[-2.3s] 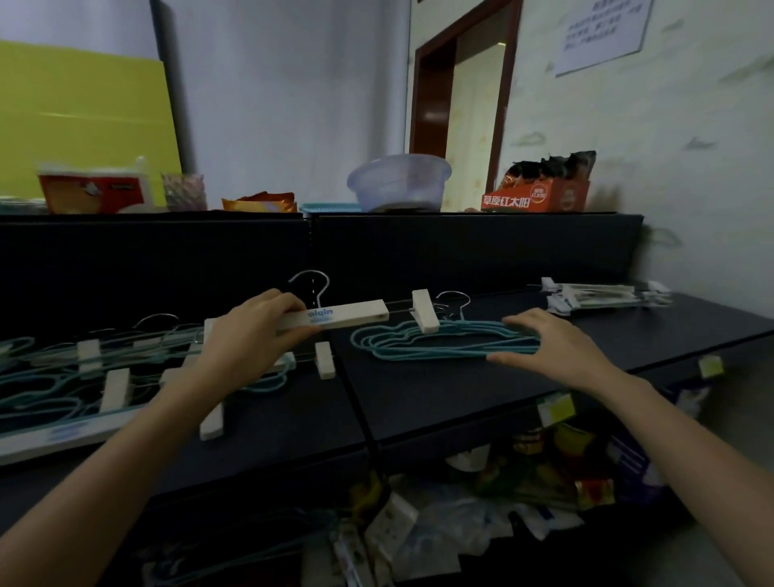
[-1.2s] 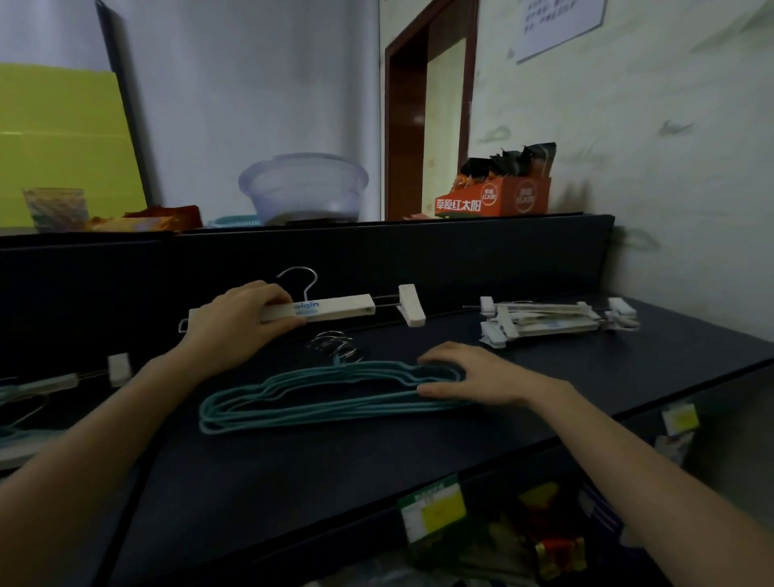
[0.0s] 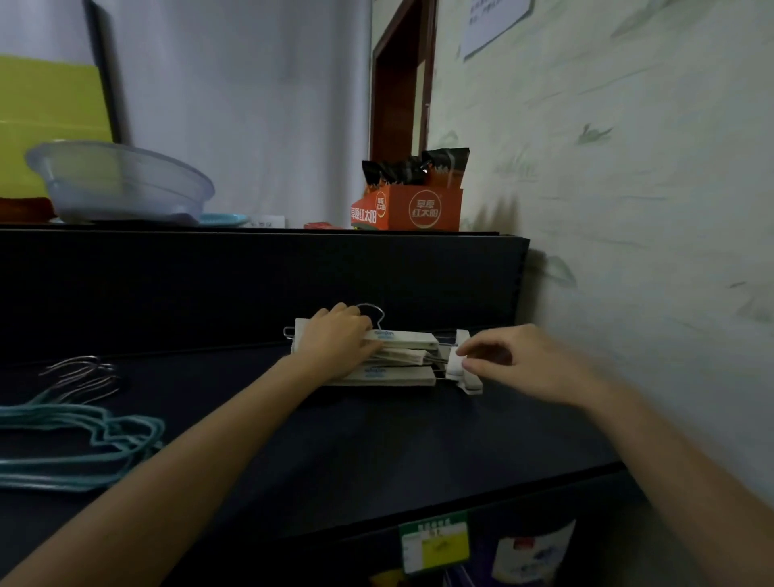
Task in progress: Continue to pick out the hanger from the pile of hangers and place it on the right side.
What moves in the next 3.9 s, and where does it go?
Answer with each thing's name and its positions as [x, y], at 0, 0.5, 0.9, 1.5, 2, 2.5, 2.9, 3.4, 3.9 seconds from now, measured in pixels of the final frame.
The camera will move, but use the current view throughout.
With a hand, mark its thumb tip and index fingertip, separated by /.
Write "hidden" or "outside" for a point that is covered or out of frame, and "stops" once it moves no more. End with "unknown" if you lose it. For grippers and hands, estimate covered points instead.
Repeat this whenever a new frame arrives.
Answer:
left hand: [386, 335]/[372, 323] [237, 347]/[229, 338] outside unknown
right hand: [459, 362]/[451, 353] [335, 355]/[327, 337] [80, 408]/[83, 383] outside outside outside outside unknown

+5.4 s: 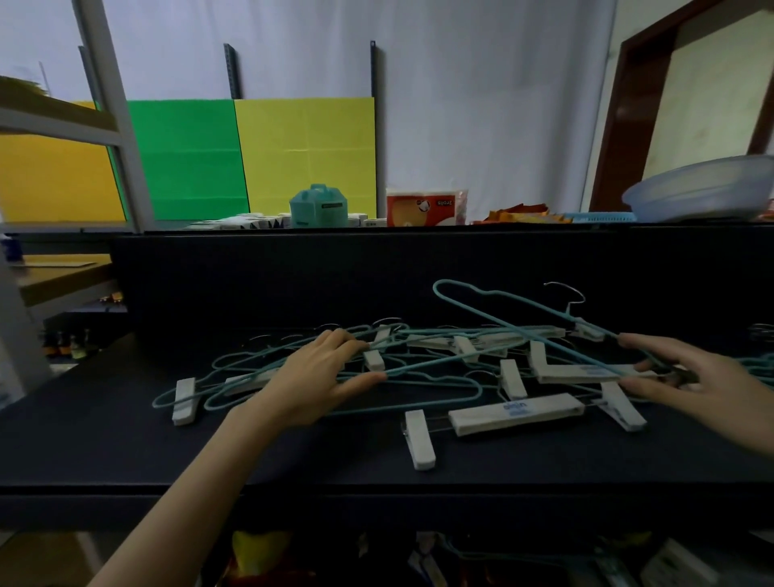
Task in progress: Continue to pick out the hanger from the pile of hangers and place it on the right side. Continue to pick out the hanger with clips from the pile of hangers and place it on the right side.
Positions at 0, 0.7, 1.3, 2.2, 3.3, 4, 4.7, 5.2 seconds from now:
teal wire hanger: [559, 333] [646, 338] [638, 379] outside outside outside hidden hidden
teal wire hanger: [399, 353] [485, 376] [484, 400] outside outside hidden hidden hidden
left hand: [384, 373]/[373, 336] [478, 399]/[448, 344] [465, 446]/[422, 360] outside outside/[743, 338] [571, 455]/[536, 428] [264, 403]/[256, 387] [212, 368]/[208, 359]
right hand: [643, 396]/[613, 333] outside/[695, 344] [733, 435]/[652, 377] outside outside [701, 404]/[662, 380] [378, 352]/[371, 329] [308, 359]/[312, 330]

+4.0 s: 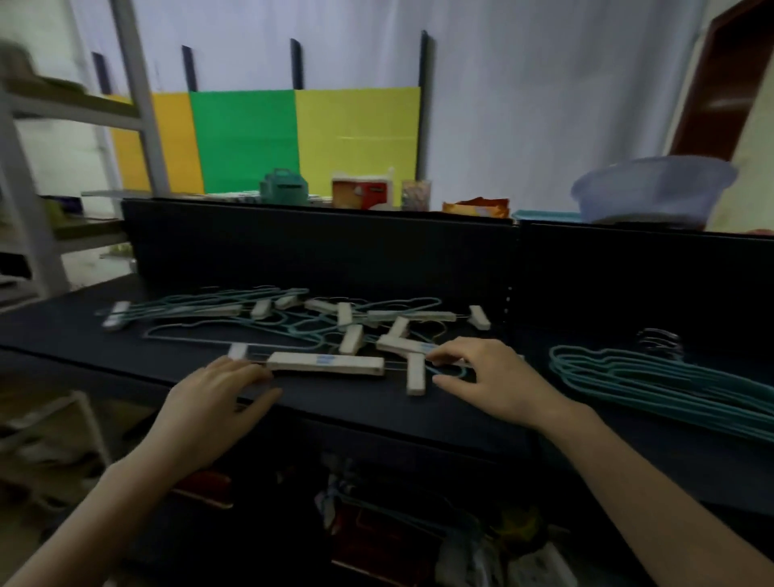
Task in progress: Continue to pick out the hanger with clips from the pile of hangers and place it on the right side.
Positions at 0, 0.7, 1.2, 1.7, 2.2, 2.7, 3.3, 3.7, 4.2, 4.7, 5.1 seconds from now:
teal wire hanger: [200, 300] [200, 300] [192, 302] [203, 271] [231, 278] [302, 245] [382, 270] [577, 306] outside outside [739, 339]
teal wire hanger: hidden hidden hidden [199, 305] [199, 305] [207, 299] [226, 274] [339, 311] [568, 408] [681, 378] [693, 382]
left hand: [284, 382]/[282, 363] [123, 315]/[130, 306] [123, 293]/[129, 288] [135, 276]/[155, 275] [154, 308]/[174, 271] [170, 313]/[210, 296] [187, 295]/[222, 257] [298, 341]/[332, 280] [537, 439]/[533, 362] [655, 398]/[632, 338] [678, 394]/[640, 346]
right hand: [428, 371]/[420, 350] [234, 300]/[248, 284] [207, 302]/[234, 285] [207, 266]/[244, 250] [208, 273]/[258, 261] [248, 249]/[315, 239] [295, 279]/[381, 270] [493, 339]/[608, 321] outside outside outside

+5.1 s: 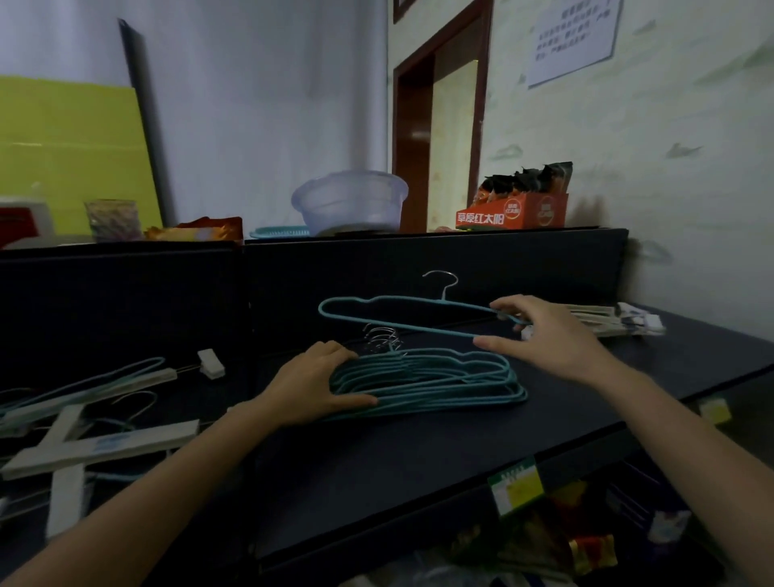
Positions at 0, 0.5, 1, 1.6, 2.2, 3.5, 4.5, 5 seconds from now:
teal wire hanger: [435, 317] [371, 364] [383, 361] [383, 361] hidden hidden hidden hidden
left hand: [380, 399]/[362, 351] [293, 380]/[291, 384] [168, 476]/[158, 470] outside outside outside outside outside
right hand: [476, 338]/[484, 301] [443, 367]/[429, 328] [349, 389]/[334, 351] outside/[8, 467] outside outside outside outside

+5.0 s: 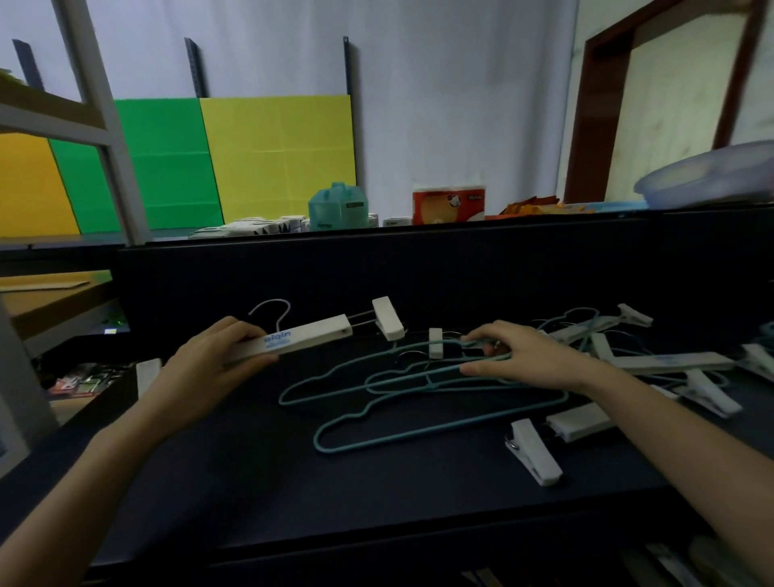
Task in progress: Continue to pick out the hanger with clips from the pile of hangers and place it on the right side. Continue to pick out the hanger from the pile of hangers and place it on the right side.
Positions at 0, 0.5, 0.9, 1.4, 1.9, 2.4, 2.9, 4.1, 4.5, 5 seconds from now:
white clip hanger: [279, 341] [475, 298] [706, 310] outside outside outside outside outside stops
teal wire hanger: [393, 369] [607, 336] outside outside outside outside stops
left hand: [272, 356]/[273, 333] [474, 307]/[464, 286] [716, 318]/[689, 296] outside outside outside outside outside outside outside
right hand: [458, 361]/[457, 337] [752, 359]/[717, 321] outside outside outside outside outside outside outside outside

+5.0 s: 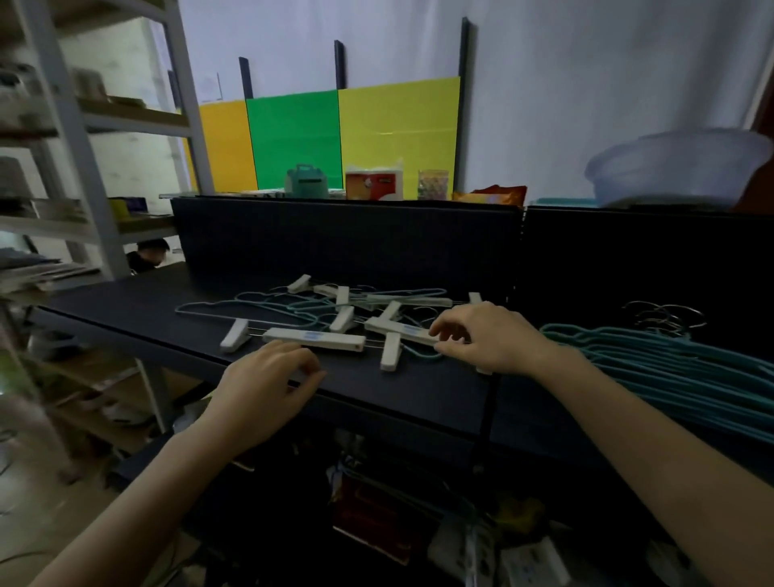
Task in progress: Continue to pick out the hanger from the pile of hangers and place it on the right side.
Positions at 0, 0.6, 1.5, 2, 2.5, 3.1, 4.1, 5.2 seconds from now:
teal wire hanger: [397, 295] [397, 295] [371, 308] [354, 251] [405, 273] [435, 307] outside [668, 357]
white clip hanger: [408, 300] [408, 300] [408, 300] [408, 300] [405, 303] [410, 299] [562, 288] outside
left hand: [329, 363]/[327, 359] [275, 293]/[275, 294] [267, 278]/[273, 276] [261, 250]/[270, 239] [364, 297]/[368, 295] [368, 288]/[368, 289] [503, 289]/[506, 274] [739, 253]/[735, 231]
right hand: [430, 340]/[426, 331] [372, 282]/[376, 280] [388, 297]/[397, 282] [352, 259]/[391, 236] [370, 281]/[459, 272] [392, 329]/[489, 327] outside [770, 389]/[769, 341]

